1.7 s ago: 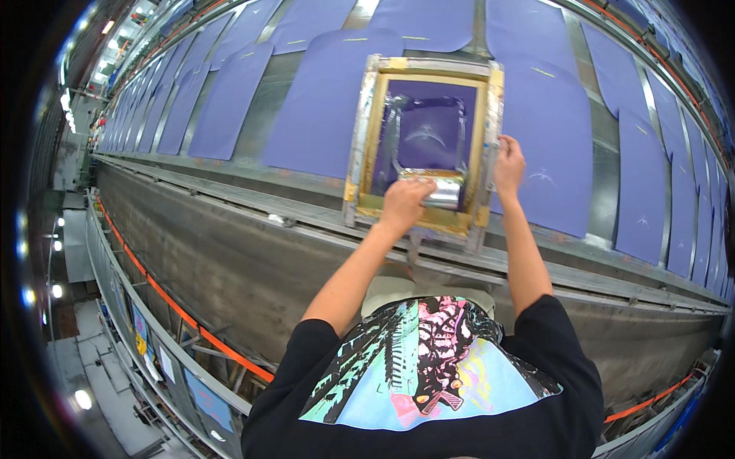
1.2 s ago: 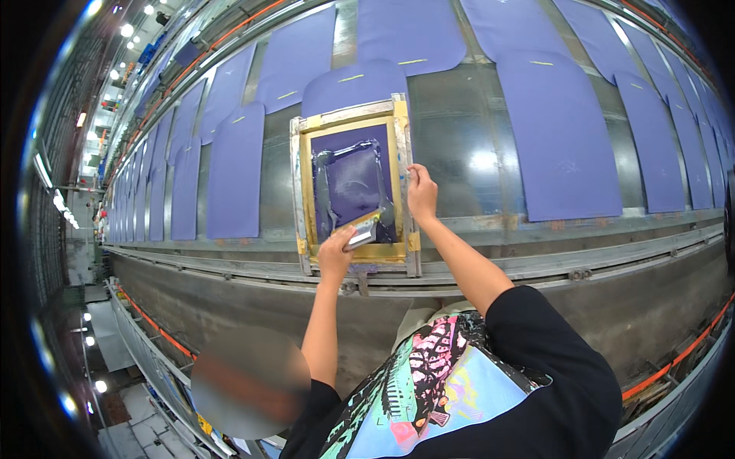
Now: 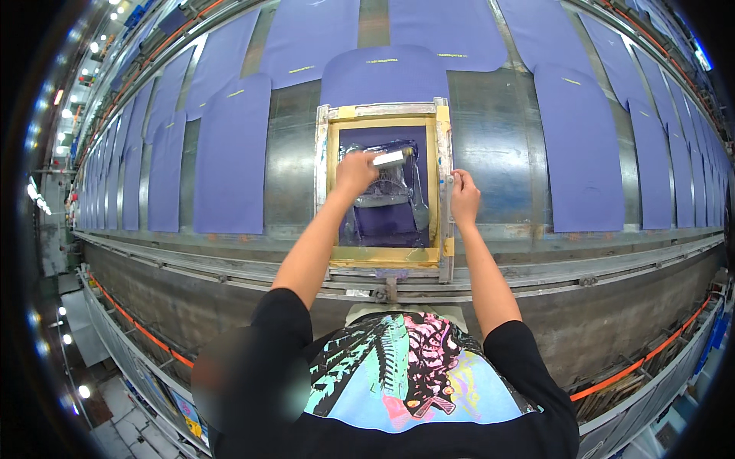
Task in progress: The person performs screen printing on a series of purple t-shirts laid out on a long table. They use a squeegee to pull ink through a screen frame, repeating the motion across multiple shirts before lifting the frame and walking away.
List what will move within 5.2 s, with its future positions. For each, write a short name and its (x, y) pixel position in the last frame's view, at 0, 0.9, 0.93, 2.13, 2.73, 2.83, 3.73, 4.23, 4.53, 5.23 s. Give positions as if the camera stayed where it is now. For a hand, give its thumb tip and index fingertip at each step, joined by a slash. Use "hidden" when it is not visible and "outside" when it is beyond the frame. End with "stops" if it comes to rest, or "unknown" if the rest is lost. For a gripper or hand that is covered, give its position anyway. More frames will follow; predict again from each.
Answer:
screen printing frame with purple mesh: (385, 187) (348, 161) (345, 164) (329, 150) (317, 169) (312, 171) (261, 203) (451, 196) (504, 207) (522, 209)
metal-handled squeegee: (385, 160) (355, 203) (352, 204) (325, 171) (319, 186) (315, 201) (269, 252) (454, 167) (503, 228) (527, 230)
left hand: (372, 169)/(382, 155) (347, 217)/(357, 198) (344, 217)/(354, 197) (318, 174)/(328, 165) (312, 188)/(322, 180) (307, 208)/(317, 199) (266, 267)/(268, 250) (444, 177)/(451, 168) (496, 230)/(506, 223) (523, 235)/(531, 228)
right hand: (458, 175)/(455, 174) (421, 139)/(419, 139) (417, 140)/(415, 140) (387, 135)/(387, 136) (377, 146)/(377, 145) (371, 148)/(372, 147) (313, 172)/(311, 172) (506, 185)/(502, 183) (548, 200)/(544, 198) (563, 195)/(559, 193)

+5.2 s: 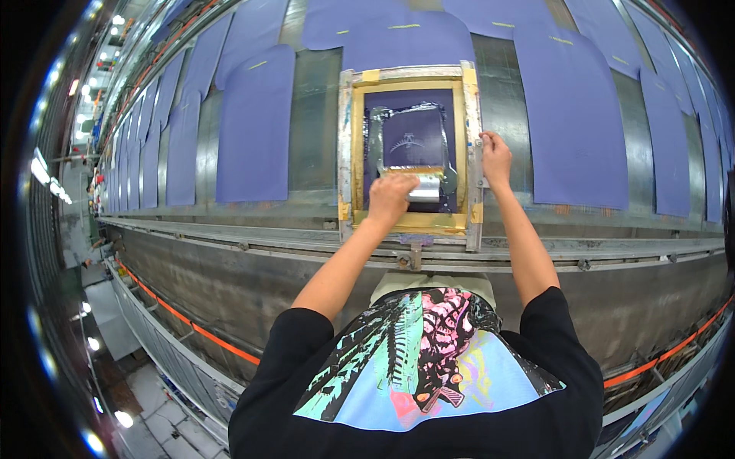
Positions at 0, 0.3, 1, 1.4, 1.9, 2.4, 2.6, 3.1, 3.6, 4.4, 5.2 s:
screen printing frame with purple mesh: (410, 153) (426, 157) (401, 162) (402, 169) (403, 170) (404, 162) (420, 160) (372, 148) (366, 143) (370, 153) (391, 149)
metal-handled squeegee: (412, 185) (431, 203) (399, 229) (402, 136) (404, 181) (408, 187) (424, 200) (380, 194) (362, 209) (369, 159) (396, 201)
left hand: (405, 191)/(418, 181) (421, 224)/(433, 200) (391, 246)/(403, 225) (388, 147)/(399, 135) (392, 184)/(404, 171) (399, 194)/(412, 186) (414, 215)/(426, 196) (374, 214)/(383, 191) (350, 222)/(364, 204) (356, 166)/(367, 150) (385, 219)/(397, 195)
right hand: (488, 135)/(485, 135) (507, 139)/(503, 137) (480, 146)/(476, 146) (483, 153)/(480, 153) (482, 157)/(478, 156) (484, 144)/(481, 144) (499, 136)/(496, 137) (455, 133)/(451, 133) (445, 129)/(443, 129) (448, 144)/(448, 142) (476, 129)/(474, 130)

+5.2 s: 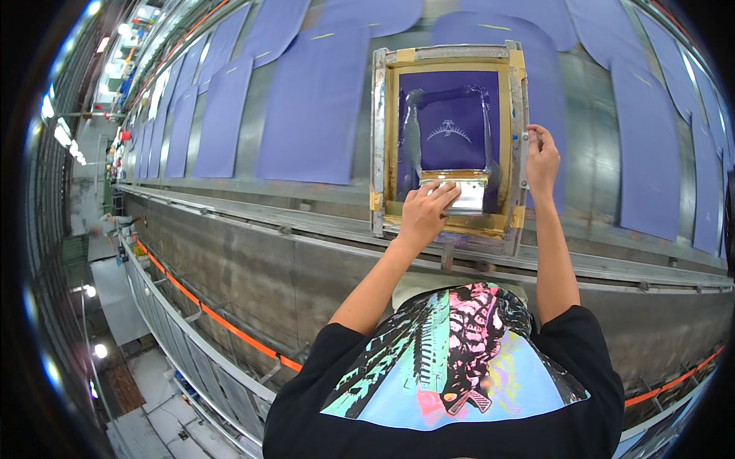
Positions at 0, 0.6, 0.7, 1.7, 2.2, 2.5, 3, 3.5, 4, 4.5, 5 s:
screen printing frame with purple mesh: (449, 141) (422, 132) (430, 139) (428, 148) (447, 134) (465, 137) (480, 141) (472, 128) (484, 125) (485, 137) (478, 130)
metal-handled squeegee: (454, 193) (420, 185) (420, 207) (429, 132) (449, 174) (469, 186) (478, 201) (470, 112) (480, 163) (486, 147) (483, 189)
left hand: (441, 210)/(455, 188) (409, 201)/(421, 180) (411, 222)/(423, 203) (414, 143)/(426, 125) (441, 179)/(454, 169) (458, 199)/(472, 179) (460, 217)/(479, 196) (449, 120)/(465, 107) (466, 157)/(485, 148) (469, 143)/(487, 135) (469, 205)/(487, 183)
right hand: (532, 130)/(529, 129) (501, 126)/(498, 124) (508, 133)/(505, 131) (509, 143)/(506, 142) (529, 123)/(527, 122) (549, 129)/(546, 127) (563, 141)/(558, 138) (554, 129)/(550, 127) (566, 131)/(562, 129) (566, 132)/(562, 130) (569, 122)/(565, 120)

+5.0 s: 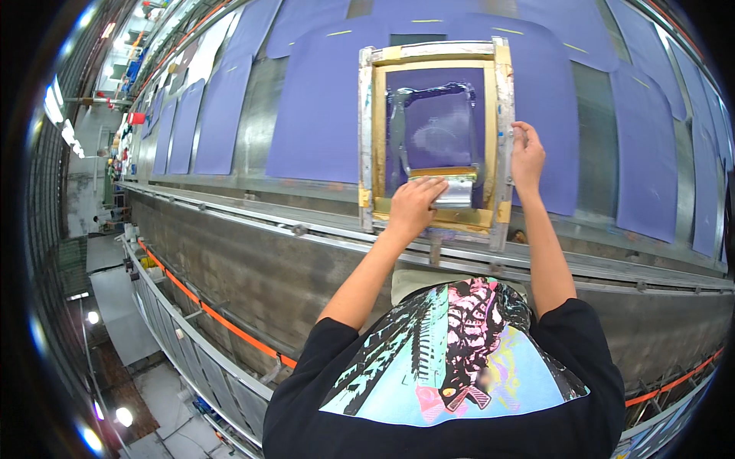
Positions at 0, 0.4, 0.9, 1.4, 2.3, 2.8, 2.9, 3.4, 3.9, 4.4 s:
screen printing frame with purple mesh: (436, 138) (377, 131) (373, 120) (371, 117) (353, 144) (290, 123) (285, 123) (322, 124) (320, 116) (314, 125)
metal-handled squeegee: (442, 188) (380, 180) (364, 141) (366, 145) (350, 184) (288, 163) (284, 162) (315, 143) (317, 138) (317, 116)
left hand: (431, 204)/(445, 183) (370, 198)/(382, 175) (352, 156)/(366, 138) (354, 147)/(370, 140) (341, 198)/(352, 181) (282, 171)/(290, 154) (279, 176)/(285, 160) (304, 155)/(314, 140) (308, 142)/(319, 133) (308, 121)/(317, 112)
right hand: (519, 126)/(516, 124) (456, 121)/(454, 119) (447, 112)/(446, 112) (446, 109)/(446, 109) (423, 121)/(425, 119) (351, 102)/(352, 101) (345, 108)/(346, 106) (385, 111)/(385, 111) (387, 104)/(388, 104) (384, 110)/(385, 109)

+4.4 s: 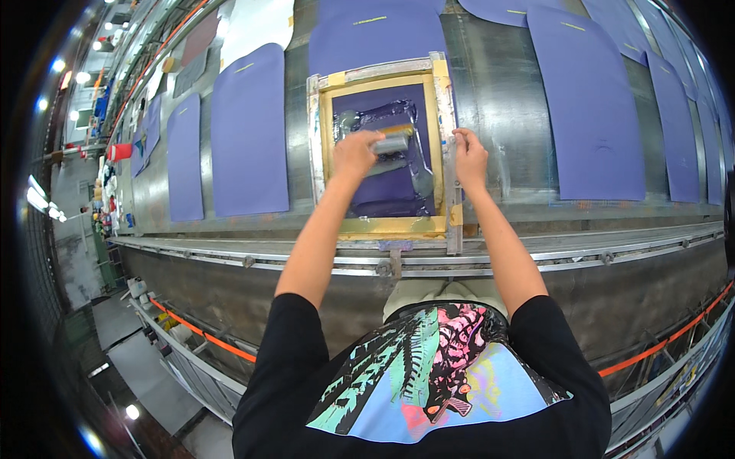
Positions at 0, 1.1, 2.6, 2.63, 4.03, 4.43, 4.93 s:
screen printing frame with purple mesh: (384, 151) (383, 140) (390, 139) (389, 143) (355, 117) (365, 106) (356, 122)
metal-handled squeegee: (385, 141) (381, 200) (397, 168) (397, 176) (350, 88) (367, 124) (360, 156)
left hand: (374, 147)/(384, 136) (374, 216)/(384, 196) (381, 181)/(395, 169) (382, 190)/(395, 176) (338, 104)/(348, 90) (352, 131)/(363, 115) (347, 161)/(362, 148)
right hand: (460, 132)/(458, 130) (460, 121)/(456, 120) (463, 120)/(461, 120) (463, 122)/(461, 121) (428, 99)/(427, 99) (441, 90)/(440, 91) (441, 100)/(439, 99)

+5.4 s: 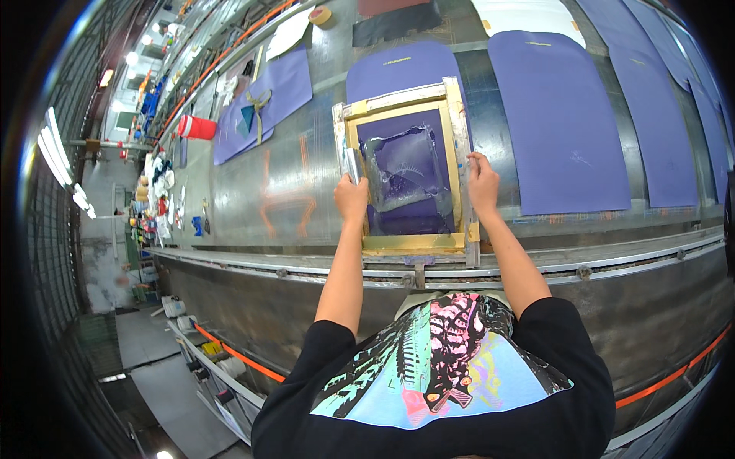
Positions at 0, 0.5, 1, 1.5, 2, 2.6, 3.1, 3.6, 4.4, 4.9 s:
screen printing frame with purple mesh: (405, 172) (405, 180) (399, 188) (380, 208) (306, 229) (247, 236) (256, 202) (214, 210) (191, 255) (174, 258)
metal-handled squeegee: (351, 166) (408, 191) (361, 229) (343, 246) (296, 282) (255, 288) (243, 240) (208, 247) (196, 295) (184, 298)
left hand: (365, 180)/(356, 184) (399, 207)/(408, 192) (353, 227)/(355, 225) (320, 248)/(335, 246) (280, 288)/(289, 282) (244, 297)/(252, 290) (231, 248)/(244, 243) (197, 255)/(210, 252) (186, 302)/(195, 301) (176, 303)/(188, 307)
right hand: (474, 161)/(472, 159) (466, 165)/(464, 163) (468, 175)/(466, 174) (478, 184)/(476, 177) (374, 168)/(373, 162) (285, 164)/(282, 160) (311, 140)/(313, 132) (253, 163)/(253, 158) (196, 204)/(197, 203) (182, 215)/(183, 214)

